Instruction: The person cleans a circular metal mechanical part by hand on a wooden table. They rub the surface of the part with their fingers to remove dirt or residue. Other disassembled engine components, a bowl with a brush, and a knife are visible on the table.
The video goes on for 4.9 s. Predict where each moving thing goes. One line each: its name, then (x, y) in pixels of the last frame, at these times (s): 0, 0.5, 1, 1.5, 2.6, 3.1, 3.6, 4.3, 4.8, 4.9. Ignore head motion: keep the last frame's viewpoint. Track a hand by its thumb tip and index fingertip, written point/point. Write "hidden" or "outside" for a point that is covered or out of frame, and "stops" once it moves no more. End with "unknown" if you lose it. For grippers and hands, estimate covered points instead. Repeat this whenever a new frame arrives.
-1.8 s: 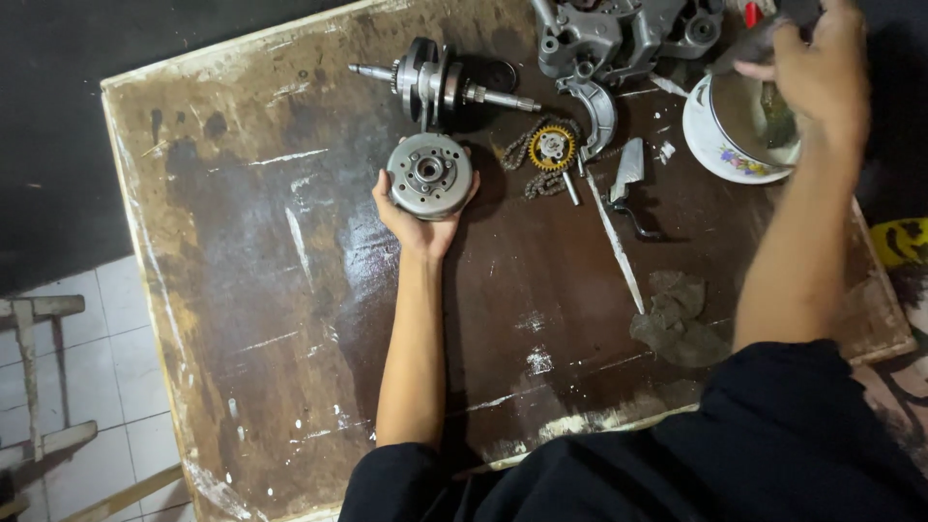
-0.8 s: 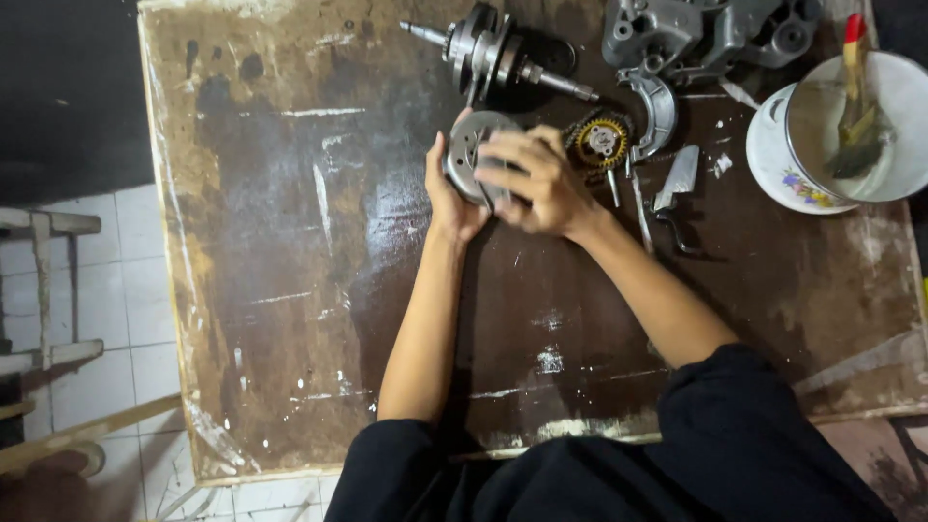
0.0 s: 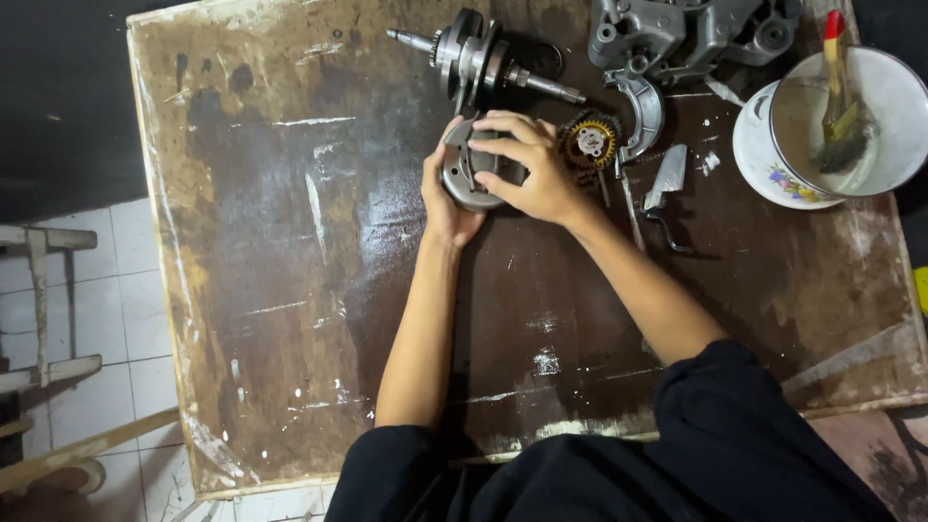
left hand: (438, 145)/(463, 115) (439, 145)/(464, 116) (443, 145)/(465, 117) (445, 147)/(467, 111) (439, 145)/(480, 129) (439, 147)/(477, 129) (438, 146)/(475, 134) (445, 148)/(477, 128) stops
right hand: (480, 181)/(475, 148) (474, 174)/(475, 141) (470, 174)/(478, 139) (477, 191)/(499, 107) (472, 180)/(487, 117) (470, 183)/(483, 121) stops

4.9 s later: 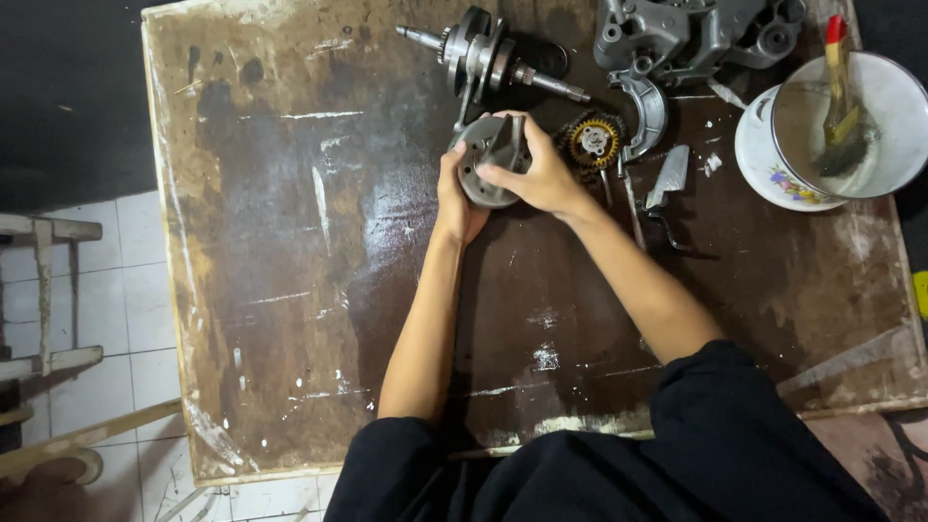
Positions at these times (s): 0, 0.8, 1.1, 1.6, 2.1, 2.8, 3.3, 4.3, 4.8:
folded gray sandpaper piece: (506, 148) (520, 145) (523, 143) (529, 130) (512, 124) (471, 150) (481, 148) (495, 146) (503, 135)
left hand: (458, 144)/(484, 119) (446, 137)/(487, 126) (446, 137)/(483, 122) (446, 136)/(486, 118) (446, 137)/(487, 121) (445, 132)/(483, 130) (444, 131)/(480, 124) (445, 126)/(490, 122) (447, 124)/(495, 122)
right hand: (481, 172)/(490, 122) (499, 183)/(494, 112) (502, 176)/(494, 120) (512, 155)/(503, 112) (506, 154)/(502, 120) (480, 208)/(471, 165) (480, 206)/(481, 166) (475, 208)/(480, 142) (473, 201)/(483, 135)

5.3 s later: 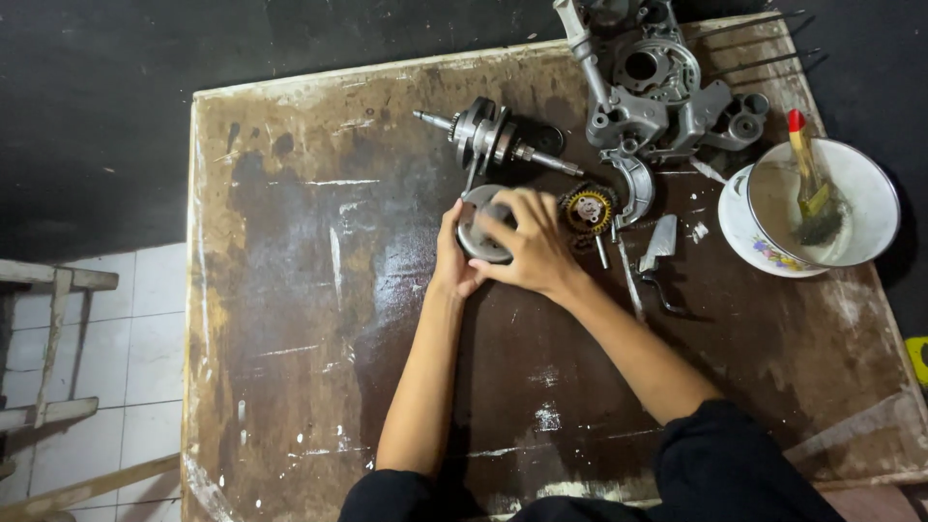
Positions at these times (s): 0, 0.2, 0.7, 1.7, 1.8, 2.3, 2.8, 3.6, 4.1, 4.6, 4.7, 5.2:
folded gray sandpaper piece: (493, 219) (500, 210) (489, 207) (497, 207) (495, 216) (498, 216) (504, 229) (520, 224) (495, 239) (521, 216) (508, 243) (501, 253)
right hand: (477, 269)/(481, 225) (476, 266)/(479, 212) (478, 265)/(483, 208) (475, 258)/(483, 210) (475, 257)/(479, 221) (480, 263)/(481, 228) (485, 259)/(496, 221) (521, 233)/(525, 217) (491, 274)/(497, 236) (501, 263)/(512, 225) (501, 270)/(508, 234) (496, 281)/(503, 245)

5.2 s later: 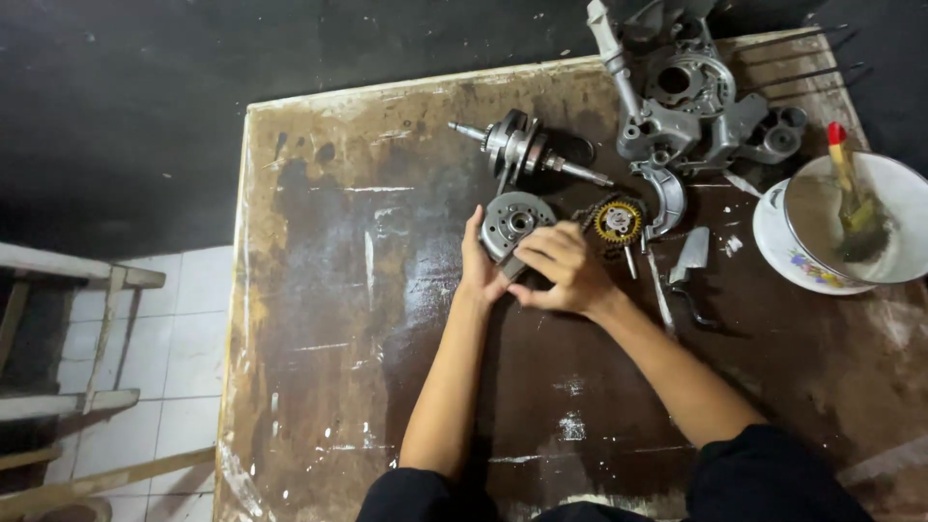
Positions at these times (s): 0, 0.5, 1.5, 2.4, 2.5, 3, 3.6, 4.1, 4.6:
folded gray sandpaper piece: (519, 262) (534, 248) (544, 215) (540, 206) (535, 205) (533, 205) (543, 208) (544, 208) (532, 201)
right hand: (514, 290)/(521, 255) (526, 267)/(535, 239) (528, 246)/(532, 199) (546, 233)/(536, 212) (545, 226)/(538, 214) (537, 242)/(534, 213) (532, 248)/(529, 210) (542, 250)/(533, 209) (543, 260)/(535, 216)

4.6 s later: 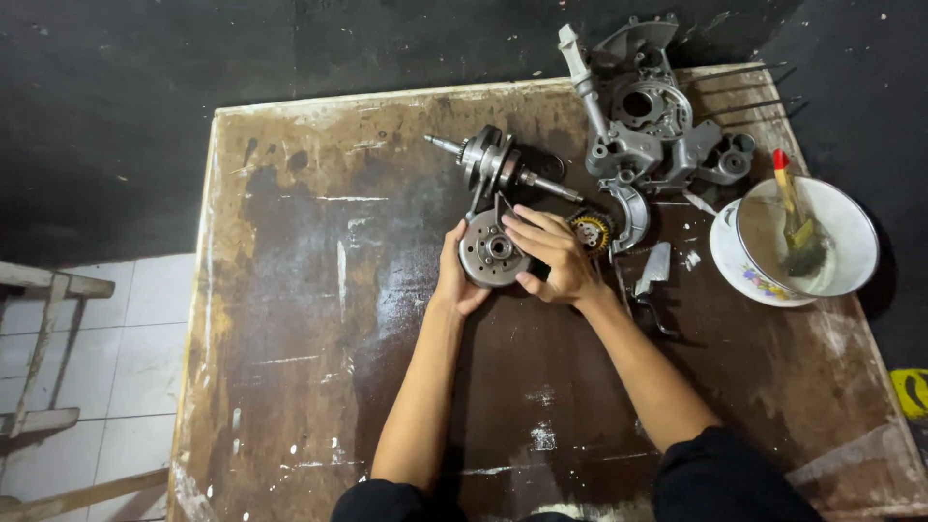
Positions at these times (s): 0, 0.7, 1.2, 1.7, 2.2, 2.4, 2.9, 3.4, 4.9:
folded gray sandpaper piece: (506, 216) (514, 220) (511, 221) (515, 217) (510, 220) (513, 214) (517, 219) (521, 231) (515, 235)
left hand: (460, 221)/(497, 220) (459, 222)/(498, 220) (461, 220)/(498, 219) (461, 219)/(497, 218) (457, 221)/(498, 217) (456, 221)/(497, 216) (445, 221)/(493, 211) (455, 223)/(473, 200) (453, 225)/(487, 216)
right hand: (516, 273)/(509, 231) (503, 269)/(500, 223) (505, 272)/(502, 221) (508, 276)/(510, 230) (496, 276)/(498, 219) (503, 280)/(510, 231) (498, 287)/(509, 242) (500, 271)/(512, 238) (495, 282)/(508, 233)

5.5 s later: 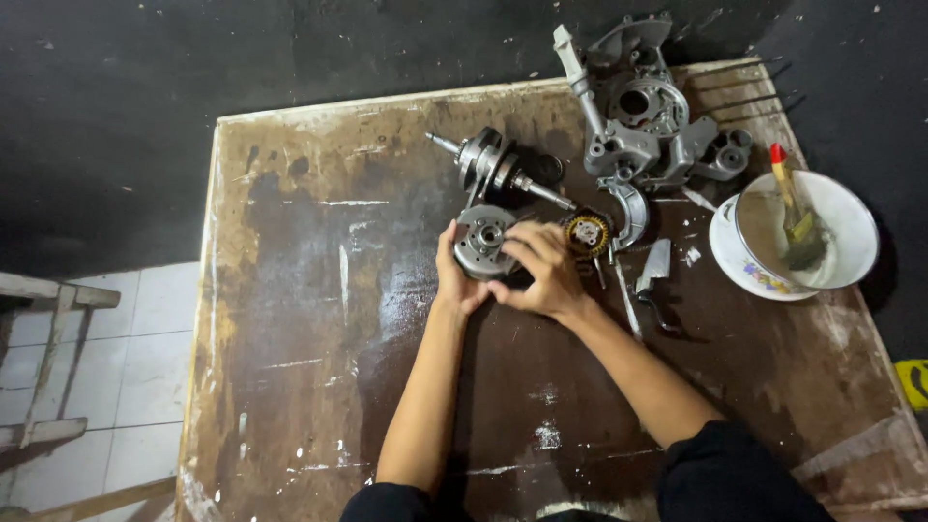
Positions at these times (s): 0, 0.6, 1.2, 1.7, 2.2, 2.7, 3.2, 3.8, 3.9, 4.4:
left hand: (450, 223)/(489, 217) (454, 223)/(488, 215) (453, 225)/(487, 216) (455, 227)/(486, 219) (464, 230)/(494, 224) (467, 234)/(494, 226) stops
right hand: (494, 283)/(506, 249) (497, 281)/(505, 250) (496, 286)/(504, 250) (497, 287)/(506, 254) (501, 282)/(506, 256) (498, 281)/(510, 247) (503, 270)/(516, 241) (499, 282)/(507, 253) (508, 270)/(514, 245) (503, 271)/(511, 246)

